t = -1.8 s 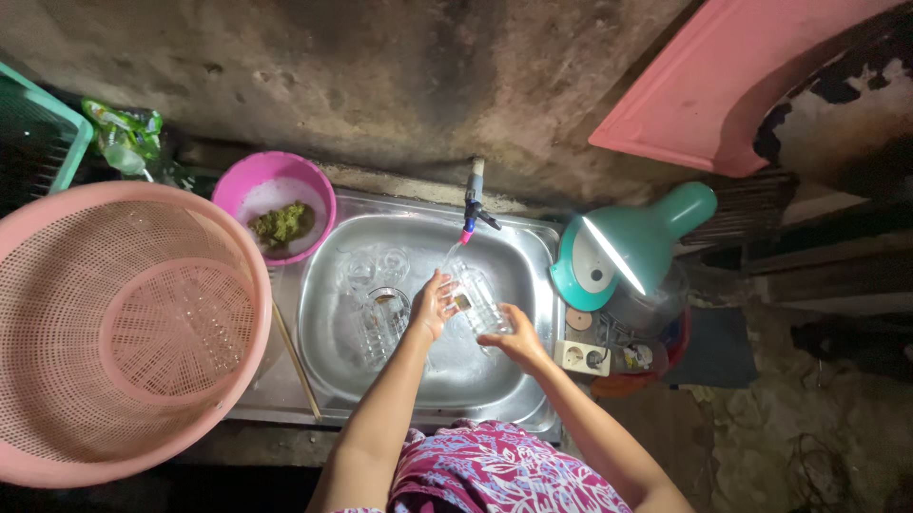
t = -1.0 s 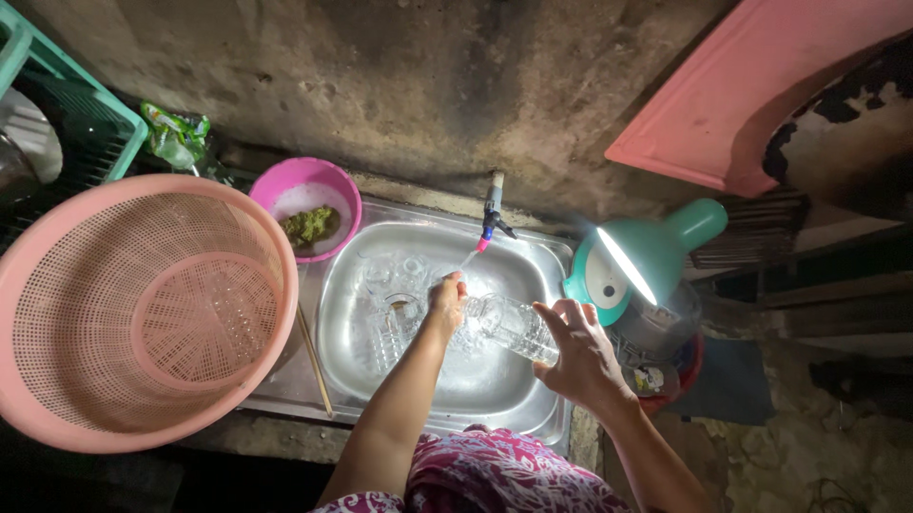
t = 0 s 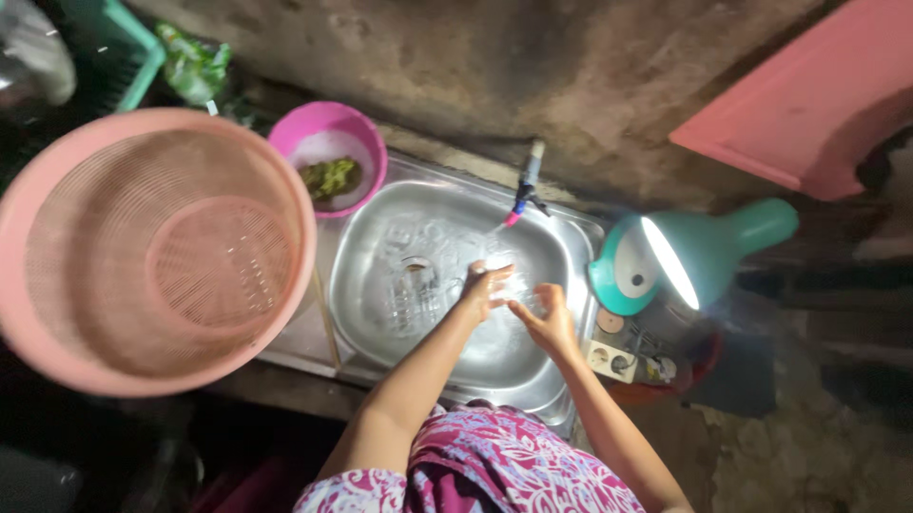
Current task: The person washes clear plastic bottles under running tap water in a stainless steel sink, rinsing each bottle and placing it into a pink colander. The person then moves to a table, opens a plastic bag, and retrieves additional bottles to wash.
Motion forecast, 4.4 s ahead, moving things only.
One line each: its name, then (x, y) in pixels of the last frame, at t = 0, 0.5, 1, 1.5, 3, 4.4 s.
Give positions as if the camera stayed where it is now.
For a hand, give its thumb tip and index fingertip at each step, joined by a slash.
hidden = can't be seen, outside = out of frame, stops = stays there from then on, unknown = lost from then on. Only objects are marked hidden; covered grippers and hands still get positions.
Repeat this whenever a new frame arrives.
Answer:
clear plastic bottle with a small label: (511, 285) (480, 232) (480, 214) (492, 256) (488, 278) (326, 239)
left hand: (512, 269)/(492, 261) (490, 244)/(466, 224) (473, 245)/(461, 236) (483, 259)/(474, 253) (508, 307)/(481, 255) (356, 275)/(295, 258)
right hand: (511, 305)/(539, 288) (489, 237)/(497, 224) (472, 228)/(498, 197) (487, 272)/(501, 235) (519, 256)/(479, 270) (504, 271)/(478, 283)

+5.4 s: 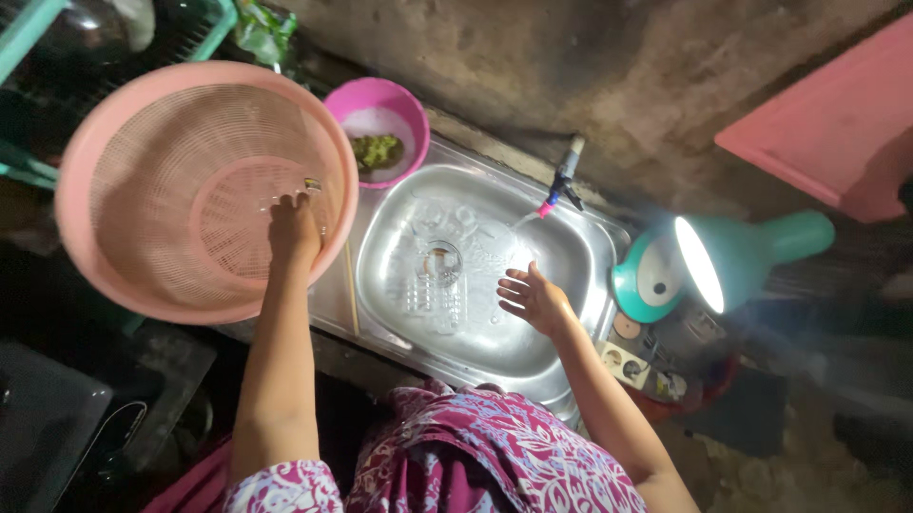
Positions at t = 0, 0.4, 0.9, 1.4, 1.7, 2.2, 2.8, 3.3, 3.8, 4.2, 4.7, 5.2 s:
clear ribbed plastic bottle: (462, 221) (462, 221) (459, 221) (519, 234) (520, 245) (486, 235) (508, 244) (512, 271) (514, 268) stops
left hand: (308, 221)/(304, 201) (348, 197)/(347, 192) (465, 224)/(463, 222) (530, 227)/(530, 231) (512, 214)/(508, 216) (452, 209)/(454, 213) (487, 205)/(492, 225) (520, 257)/(506, 243) (523, 258)/(510, 233) (523, 258)/(509, 227) (524, 255)/(509, 225) (518, 264)/(502, 242)
right hand: (534, 263)/(508, 273) (530, 267)/(515, 274) (546, 282)/(533, 285) (546, 266)/(535, 270) (547, 263)/(538, 267) (527, 235)/(544, 221) (524, 247)/(546, 233) (519, 275)/(533, 269) (516, 274)/(532, 258) stops

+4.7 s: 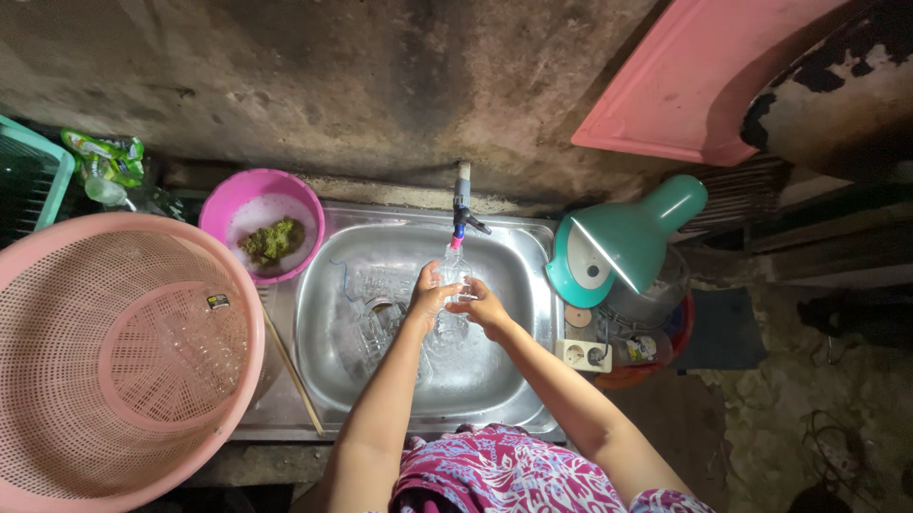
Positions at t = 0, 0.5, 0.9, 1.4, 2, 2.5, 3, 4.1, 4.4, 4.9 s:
clear ribbed plastic bottle: (452, 298) (452, 298) (447, 294) (426, 268) (429, 258) (470, 274) (476, 289) (423, 259) (403, 245) (447, 281)
left hand: (459, 287)/(437, 261) (456, 298)/(435, 280) (432, 274)/(432, 280) (405, 250)/(409, 258) (415, 243)/(420, 249) (433, 237)/(462, 255) (455, 235)/(466, 247) (407, 238)/(397, 246) (401, 230)/(374, 229) (453, 265)/(431, 253)
right hand: (450, 308)/(466, 278) (450, 312)/(466, 282) (450, 303)/(468, 280) (439, 265)/(456, 252) (449, 261)/(465, 245) (457, 293)/(491, 266) (502, 287)/(495, 298) (458, 250)/(455, 257) (448, 232)/(441, 243) (467, 295)/(462, 285)

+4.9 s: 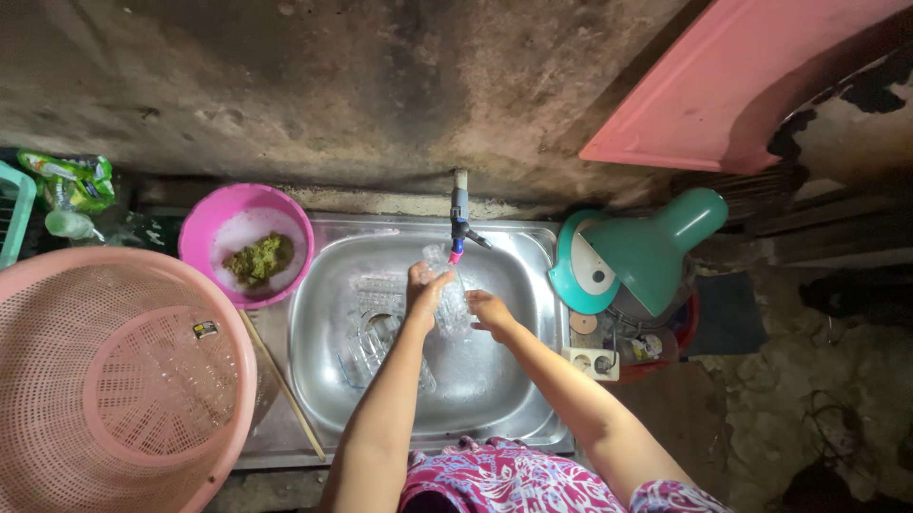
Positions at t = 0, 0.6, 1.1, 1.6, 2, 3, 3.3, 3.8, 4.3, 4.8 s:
clear ribbed plastic bottle: (447, 292) (448, 295) (448, 292) (453, 305) (445, 300) (426, 270) (458, 273) (480, 297) (458, 303) (454, 300)
left hand: (452, 277)/(428, 263) (462, 293)/(441, 268) (462, 289)/(436, 266) (453, 286)/(432, 274) (424, 276)/(425, 280) (383, 255)/(400, 263) (412, 248)/(431, 257) (438, 252)/(464, 262) (454, 268)/(457, 274) (457, 272)/(443, 266)
right hand: (467, 305)/(462, 293) (447, 319)/(464, 280) (448, 316)/(465, 277) (447, 317)/(464, 281) (449, 310)/(468, 285) (439, 267)/(452, 249) (460, 284)/(482, 267) (467, 322)/(501, 304) (461, 361)/(481, 318) (459, 358)/(473, 317)

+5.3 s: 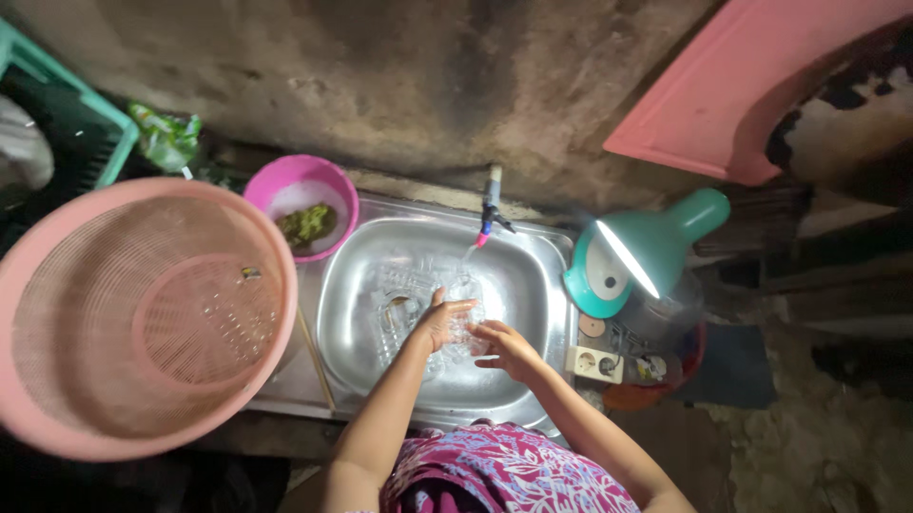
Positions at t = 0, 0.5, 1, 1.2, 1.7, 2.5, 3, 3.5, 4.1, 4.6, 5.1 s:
clear ribbed plastic bottle: (464, 313) (473, 315) (454, 306) (451, 290) (322, 236) (203, 309) (175, 332) stops
clear ribbed plastic bottle: (412, 276) (412, 276) (412, 276) (412, 276) (412, 276) (412, 276) (414, 275) (423, 283) (443, 264) (445, 260) (471, 281)
left hand: (471, 303)/(437, 288) (458, 294)/(479, 299) (439, 288)/(399, 293) (442, 289)/(400, 283) (367, 267)/(289, 244) (251, 265)/(217, 258) (431, 293)/(436, 274) (450, 274)/(451, 269) (452, 233)/(444, 251) (410, 234)/(417, 251) (467, 254)/(459, 257)
right hand: (475, 327)/(478, 323) (486, 312)/(482, 320) (469, 312)/(460, 315) (470, 322)/(467, 315) (470, 330)/(464, 323) (478, 297)/(472, 299) (474, 250)/(471, 246) (480, 261)/(475, 261) (487, 265)/(497, 264) (459, 249)/(472, 241) (484, 306)/(504, 288)

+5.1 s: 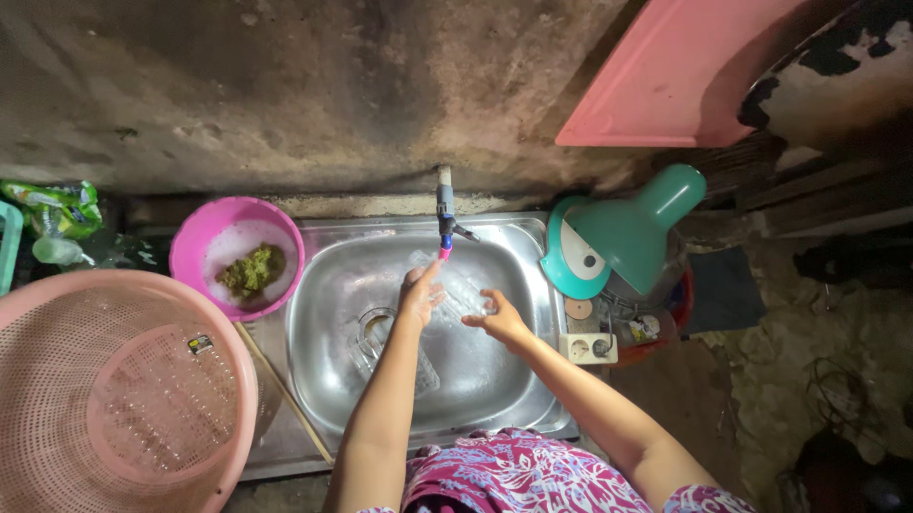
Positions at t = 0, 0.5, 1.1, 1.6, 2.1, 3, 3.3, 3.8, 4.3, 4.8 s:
clear ribbed plastic bottle: (448, 288) (451, 301) (450, 305) (450, 301) (449, 303) (412, 284) (409, 262) (460, 297) (449, 301) (444, 293)
left hand: (436, 266)/(430, 267) (462, 288)/(440, 266) (458, 284)/(437, 261) (460, 286)/(437, 262) (448, 283)/(427, 271) (370, 259)/(382, 266) (391, 247)/(398, 254) (431, 251)/(440, 261) (457, 282)/(449, 275) (457, 273)/(444, 264)
right hand: (465, 321)/(483, 292) (453, 329)/(475, 295) (448, 325)/(468, 292) (448, 327)/(468, 292) (448, 326)/(465, 297) (421, 275)/(435, 252) (426, 264)/(441, 252) (486, 305)/(484, 309) (459, 336)/(468, 311) (452, 325)/(462, 300)

